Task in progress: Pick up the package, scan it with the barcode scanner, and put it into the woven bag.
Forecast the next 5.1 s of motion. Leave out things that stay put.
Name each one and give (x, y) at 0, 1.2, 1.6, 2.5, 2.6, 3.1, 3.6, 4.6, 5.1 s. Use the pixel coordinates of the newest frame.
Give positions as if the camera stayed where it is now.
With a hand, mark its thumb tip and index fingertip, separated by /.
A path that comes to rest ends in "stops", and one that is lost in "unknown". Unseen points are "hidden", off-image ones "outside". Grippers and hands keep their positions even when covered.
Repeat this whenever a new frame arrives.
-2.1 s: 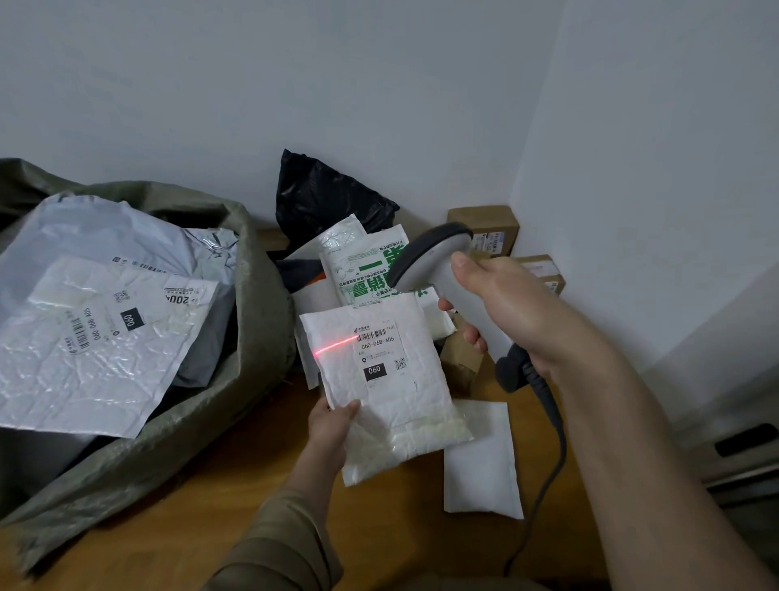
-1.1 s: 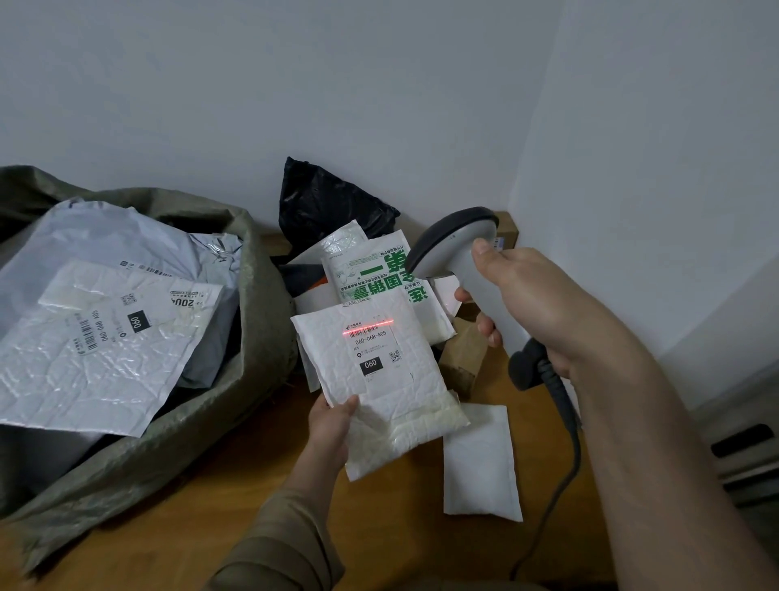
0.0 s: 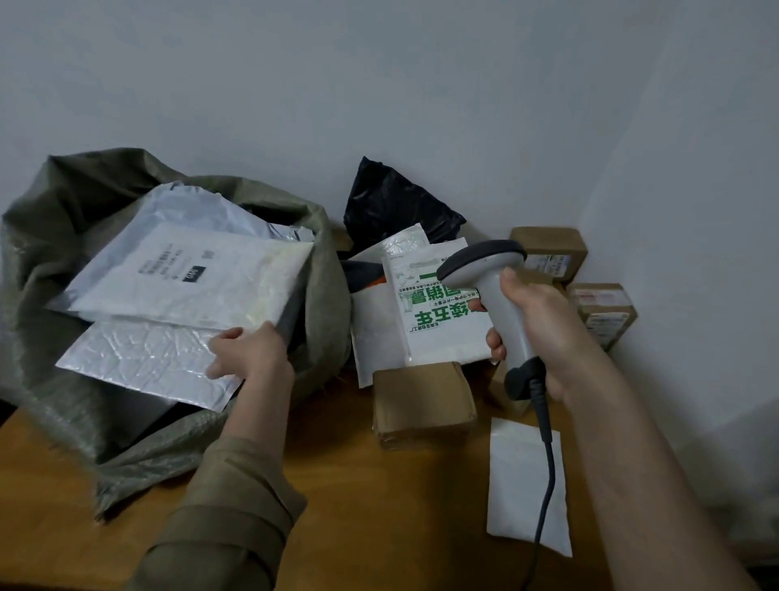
gray barcode scanner: (502, 305) (526, 323) (544, 336) (529, 373) (525, 370) (528, 335) (596, 309) (610, 331) (611, 315)
large white padded mailer marked 060: (195, 278) (191, 297) stops
cardboard box with red-printed tape: (421, 402) (450, 403) (464, 438) (427, 406) (428, 403) (414, 359) (408, 360) (402, 364) (408, 358)
left hand: (269, 323)/(241, 330) (423, 403)/(425, 376) (443, 425)/(428, 394) (413, 422)/(406, 422) (413, 425)/(402, 419) (409, 378)/(388, 376) (403, 376)/(377, 380) (396, 379)/(377, 386) (404, 376)/(380, 371)
right hand: (499, 266)/(475, 297) (522, 286)/(509, 316) (542, 302)/(526, 329) (525, 339)/(508, 366) (522, 336)/(503, 364) (523, 301)/(499, 328) (591, 263)/(557, 310) (598, 277)/(568, 321) (603, 263)/(563, 312)

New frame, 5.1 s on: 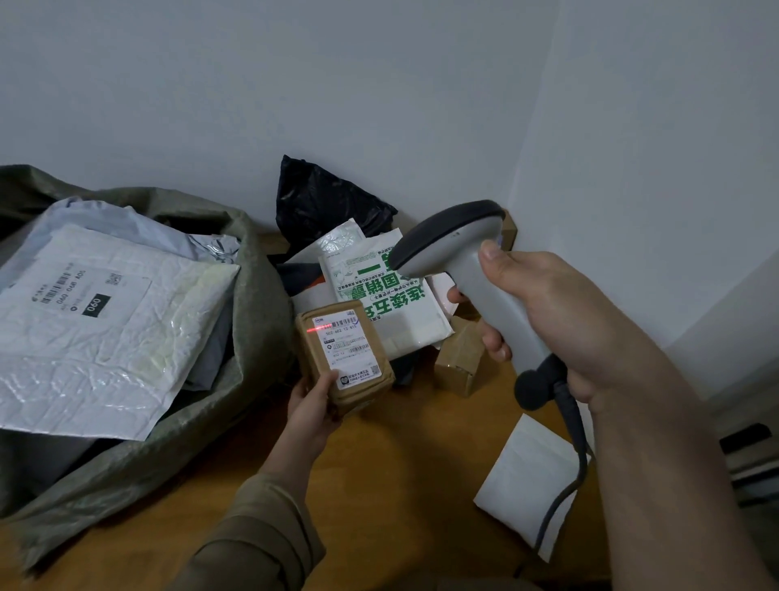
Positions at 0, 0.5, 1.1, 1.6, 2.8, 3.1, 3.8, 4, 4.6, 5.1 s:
gray barcode scanner: (489, 290) (452, 248) (396, 273) (392, 284) (285, 319) (290, 329) (454, 370) (511, 393) (543, 441) (474, 413)
cardboard box with red-printed tape: (343, 355) (313, 265) (188, 283) (216, 298) (203, 329) (211, 337) (231, 352) stops
small white mailer marked 2007: (531, 485) (531, 485) (531, 485) (531, 485) (531, 485) (531, 485) (531, 485) (531, 485) (527, 482) (427, 455)
green woven bag: (134, 353) (134, 353) (134, 353) (134, 353) outside outside (176, 365) stops
left hand: (341, 374)/(320, 372) (300, 298)/(272, 289) (188, 303)/(159, 327) (227, 316)/(136, 321) (180, 326)/(193, 281) (191, 344)/(205, 297) (397, 371)/(408, 362) (450, 431)/(459, 418) (484, 497)/(511, 474) (407, 489)/(407, 478)
right hand: (474, 241)/(450, 292) (452, 200)/(412, 237) (389, 225)/(364, 267) (352, 285)/(364, 282) (248, 320)/(270, 311) (254, 328)/(269, 324) (427, 366)/(432, 362) (484, 392)/(485, 390) (518, 433)/(524, 433) (451, 416)/(457, 411)

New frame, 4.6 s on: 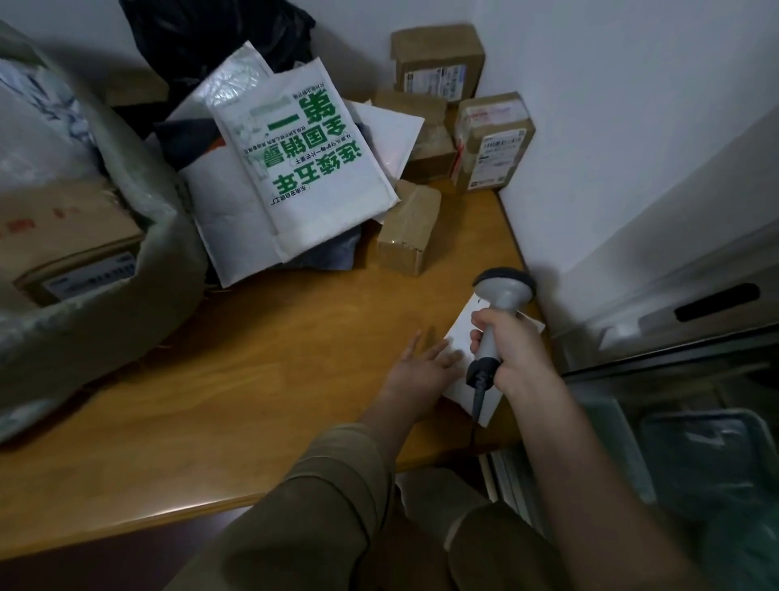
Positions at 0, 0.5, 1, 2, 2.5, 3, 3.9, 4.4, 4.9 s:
gray barcode scanner: (497, 319) (419, 296) (375, 296) (375, 317) (366, 322) (360, 319) (329, 302) (331, 292) (348, 282)
small white mailer marked 2007: (477, 359) (369, 343) (299, 342) (299, 341) (304, 346) stops
left hand: (432, 377)/(462, 352) (350, 378)/(350, 367) (246, 376)/(241, 379) (261, 364)/(267, 322) (314, 366)/(305, 359) (324, 372)/(288, 313) (316, 375)/(274, 371) (316, 377)/(275, 384) (321, 373)/(289, 385)
right hand: (470, 314)/(477, 312) (391, 302)/(399, 295) (346, 306)/(351, 302) (346, 308)/(351, 310) (335, 305)/(341, 315) (332, 304)/(337, 316) (299, 278)/(306, 297) (297, 262)/(299, 296) (312, 247)/(315, 275)

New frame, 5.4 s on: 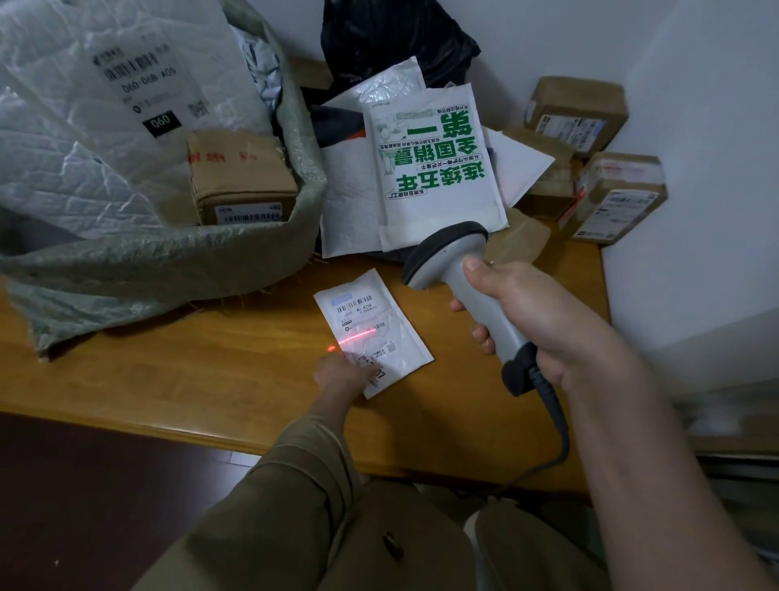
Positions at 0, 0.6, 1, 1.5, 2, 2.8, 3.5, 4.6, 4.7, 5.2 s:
gray barcode scanner: (480, 297) (500, 227) (394, 186) (398, 202) (547, 194) (571, 197) (634, 183) (620, 197) (616, 194) (603, 202)
small white mailer marked 2007: (372, 333) (379, 203) (91, 111) (115, 202) stops
white mailer with green lettering: (435, 167) (435, 167) (435, 167) (435, 167) (435, 170) (428, 189) (493, 164) (410, 236) (410, 234) (407, 265)
left hand: (381, 364)/(358, 363) (357, 256)/(359, 237) (164, 133)/(171, 146) (240, 155)/(248, 176) (408, 220)/(394, 213) (417, 203)/(401, 224) (448, 131)/(451, 137) (408, 147)/(394, 154) (412, 149)/(400, 147) (375, 273)/(351, 273)
right hand: (460, 253)/(449, 285) (505, 177)/(466, 204) (400, 128)/(361, 163) (406, 152)/(374, 182) (559, 151)/(525, 176) (582, 165)/(550, 183) (671, 148)/(630, 156) (660, 163)/(619, 175) (652, 162)/(615, 172) (634, 170)/(598, 182)

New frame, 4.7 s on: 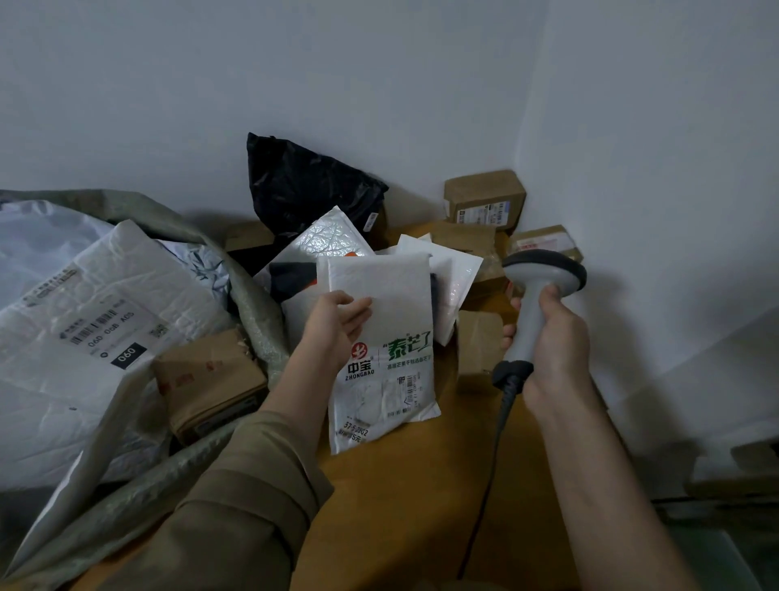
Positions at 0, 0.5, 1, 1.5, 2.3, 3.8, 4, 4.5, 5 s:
gray barcode scanner: (531, 312) (526, 311) (531, 349) (536, 438) (603, 550) (635, 586) (639, 590) (637, 587) (636, 568)
white mailer with green lettering: (380, 350) (388, 365) (404, 376) (415, 401) (406, 515) (410, 513) (410, 514) (409, 503) (430, 510)
left hand: (355, 304)/(346, 297) (359, 396)/(337, 399) (371, 406)/(368, 414) (400, 418)/(408, 424) (430, 556)/(431, 550) outside/(441, 534) (445, 589)/(438, 542) (373, 579)/outside outside/(394, 586)
right hand: (547, 283)/(523, 294) (538, 282)/(516, 294) (542, 319)/(516, 333) (543, 406)/(512, 419) (587, 509)/(562, 535) (614, 529)/(603, 585) (618, 529)/(605, 586) (614, 529)/(600, 580) (612, 516)/(593, 557)

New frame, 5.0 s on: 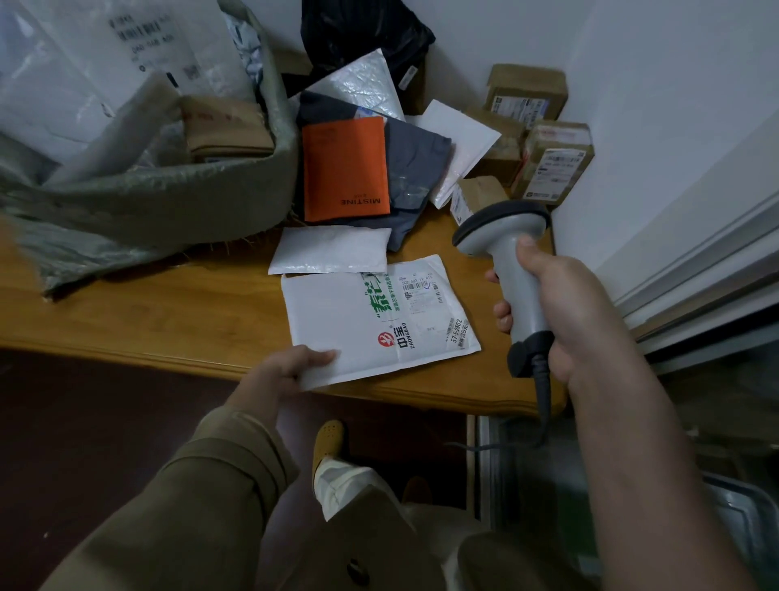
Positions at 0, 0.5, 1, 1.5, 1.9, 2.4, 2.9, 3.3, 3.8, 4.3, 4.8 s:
gray barcode scanner: (519, 275) (496, 214) (415, 102) (304, 60) (281, 60) (319, 66) (389, 93) (419, 148) (460, 184) (465, 191) (443, 225)
white mailer with green lettering: (380, 320) (367, 246) (163, 12) (71, 64) (89, 77) (113, 124) stops
small glossy white bubble mailer: (330, 250) (330, 250) (330, 250) (330, 250) (330, 250) (330, 250) (330, 250) (328, 250) (331, 258) (385, 248) (350, 289)
green woven bag: (144, 140) (144, 140) (144, 140) (144, 140) (144, 140) (144, 140) (101, 92) (139, 118) stops
left hand: (338, 358)/(333, 358) (312, 300)/(302, 278) (154, 89)/(155, 96) (83, 137)/(95, 145) (108, 141)/(50, 135) (149, 136)/(138, 132) (270, 121)/(276, 108) (358, 260)/(353, 224) (369, 292)/(371, 260) (343, 266)/(347, 254) (312, 305)/(282, 293)
right hand: (515, 231)/(490, 266) (502, 169)/(470, 196) (421, 48)/(383, 84) (303, 11)/(278, 52) (279, 18)/(256, 51) (316, 23)/(294, 62) (389, 57)/(370, 84) (420, 118)/(403, 142) (458, 152)/(447, 178) (466, 161)/(449, 187) (438, 194)/(428, 224)

